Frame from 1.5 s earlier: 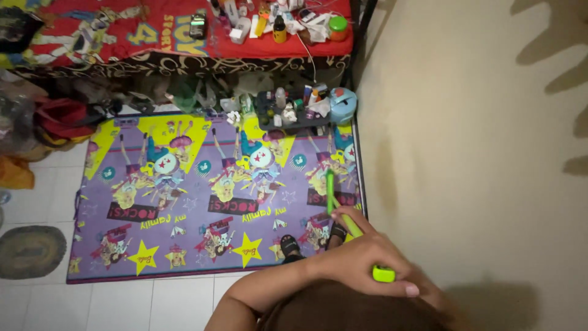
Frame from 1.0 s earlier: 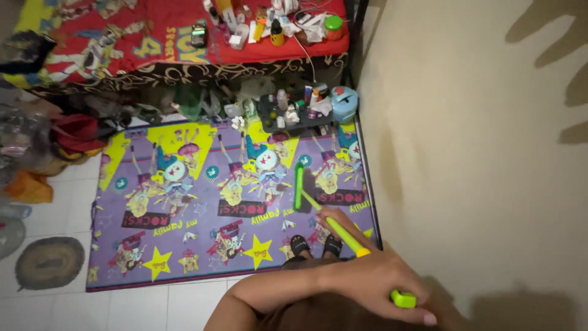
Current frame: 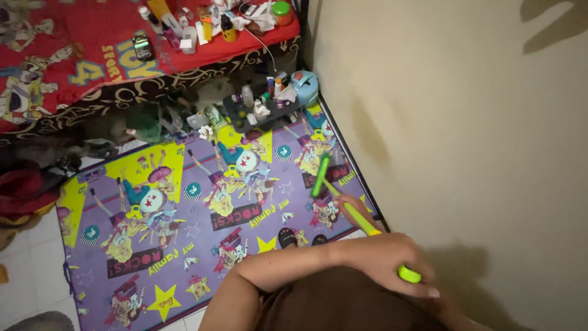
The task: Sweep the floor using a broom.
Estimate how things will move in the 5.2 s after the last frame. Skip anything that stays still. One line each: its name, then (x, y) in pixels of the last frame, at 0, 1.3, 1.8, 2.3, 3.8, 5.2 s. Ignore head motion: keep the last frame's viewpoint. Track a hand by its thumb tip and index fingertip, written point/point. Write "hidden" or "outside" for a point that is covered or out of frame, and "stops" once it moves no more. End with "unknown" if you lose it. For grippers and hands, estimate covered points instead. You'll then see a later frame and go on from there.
green and yellow broom: (356, 216) (303, 256) (254, 280) (249, 282) outside outside
left hand: (431, 299)/(424, 293) outside outside outside outside (34, 330)/(44, 316)
right hand: (334, 202)/(335, 202) (307, 231)/(308, 225) (265, 272)/(263, 250) (283, 262)/(280, 250) outside/(147, 328) outside

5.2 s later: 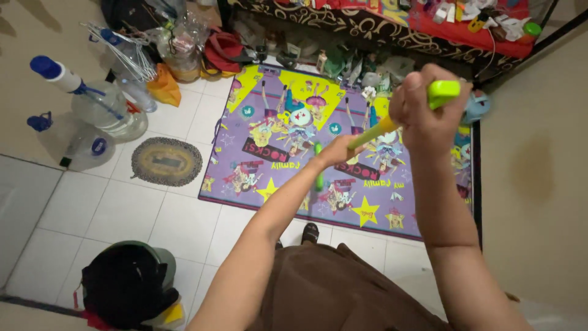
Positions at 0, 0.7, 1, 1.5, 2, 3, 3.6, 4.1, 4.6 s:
green and yellow broom: (358, 142) (226, 175) (211, 157) (215, 114) (176, 133) (211, 70) (207, 86) (179, 56) outside
left hand: (366, 147)/(365, 142) (232, 182)/(234, 179) (238, 162)/(234, 160) (244, 126)/(242, 126) (195, 159)/(194, 157) (247, 100)/(252, 78) (226, 120)/(225, 119) (204, 91)/(194, 95) (249, 38)/(242, 39)
right hand: (413, 78)/(418, 105) (263, 131)/(273, 148) (204, 113)/(221, 133) (160, 83)/(183, 95) (155, 79)/(170, 91) (146, 6)/(167, 18) (182, 26)/(196, 41) outside outside

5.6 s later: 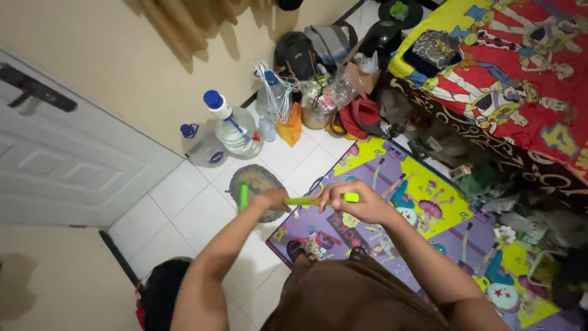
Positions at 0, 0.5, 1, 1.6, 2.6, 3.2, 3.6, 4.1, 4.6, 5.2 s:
green and yellow broom: (294, 200) (282, 191) (381, 176) (388, 158) (290, 176) (404, 169) (437, 160) (372, 163) (312, 167) (366, 178)
left hand: (289, 213)/(286, 207) (283, 203)/(277, 198) (383, 198)/(384, 190) (385, 177)/(380, 174) (289, 193)/(285, 190) (406, 194)/(400, 191) (430, 181)/(427, 178) (361, 177)/(358, 176) (307, 181)/(304, 179) (369, 194)/(367, 193)
right hand: (329, 204)/(337, 212) (319, 195)/(333, 202) (396, 157)/(418, 163) (415, 134)/(429, 142) (327, 151)/(348, 162) (449, 150)/(465, 153) (490, 136)/(500, 142) (420, 152)/(434, 153) (357, 156)/(368, 162) (432, 171)/(442, 164)

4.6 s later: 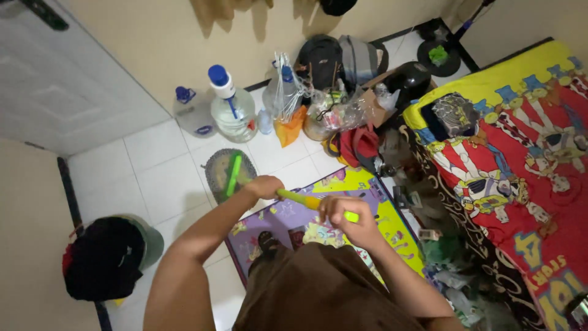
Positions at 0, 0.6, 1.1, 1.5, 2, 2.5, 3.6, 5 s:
green and yellow broom: (288, 195) (333, 234) (370, 232) (330, 224) (319, 304) outside outside outside
left hand: (283, 201)/(281, 197) (336, 241)/(336, 237) (356, 237)/(352, 232) (310, 220)/(308, 215) (306, 274)/(302, 264) outside outside outside
right hand: (327, 216)/(338, 222) (386, 288)/(403, 273) (431, 258)/(440, 265) (395, 275)/(400, 280) outside outside outside outside

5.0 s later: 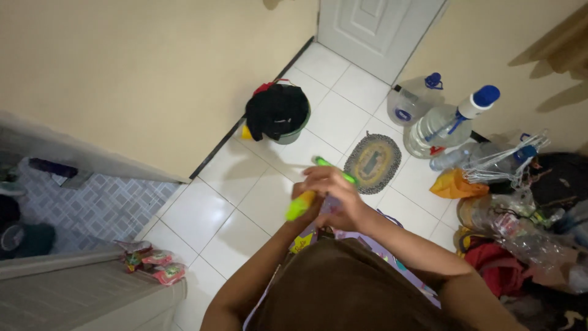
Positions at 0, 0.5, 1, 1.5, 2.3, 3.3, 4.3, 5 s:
green and yellow broom: (312, 191) (295, 213) (328, 226) (333, 215) (333, 249) (364, 216) (393, 157) (382, 170)
left hand: (319, 198)/(321, 191) (317, 226)/(311, 226) (372, 235)/(362, 232) (334, 261)/(327, 265) (387, 262)/(371, 239) (432, 277)/(411, 266) (475, 164)/(461, 163) (437, 200)/(419, 208)
right hand: (310, 229)/(302, 199) (300, 223)/(291, 210) (321, 218)/(315, 220) (322, 203)/(332, 202) (332, 254)/(323, 253) (348, 209)/(344, 202) (377, 167)/(370, 163) (376, 153)/(380, 148)

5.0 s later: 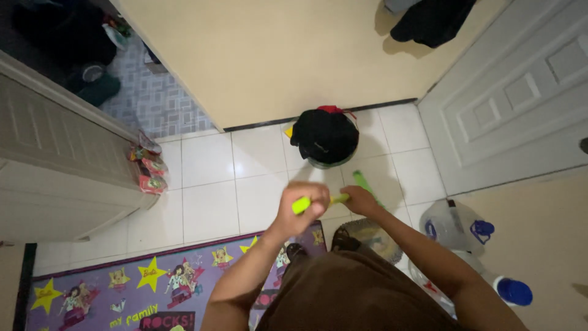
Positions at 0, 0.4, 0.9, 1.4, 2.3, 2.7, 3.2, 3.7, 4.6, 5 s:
green and yellow broom: (338, 198) (335, 183) (364, 181) (375, 208) (412, 185) (407, 179) (321, 221) (274, 216) (180, 229) (64, 234)
left hand: (322, 206)/(313, 212) (423, 180)/(401, 177) (400, 188)/(383, 191) (378, 223)/(366, 230) (504, 190)/(480, 190) (453, 179)/(451, 183) (382, 246)/(364, 241) (312, 242)/(313, 236) (229, 226)/(218, 223) (122, 237)/(113, 227)
right hand: (360, 200)/(366, 199) (399, 172)/(385, 181) (368, 184)/(373, 180) (371, 206)/(372, 201) (422, 181)/(413, 189) (392, 197)/(384, 196) (323, 223)/(311, 221) (283, 216)/(274, 210) (241, 223)/(207, 224) (88, 247)/(67, 239)

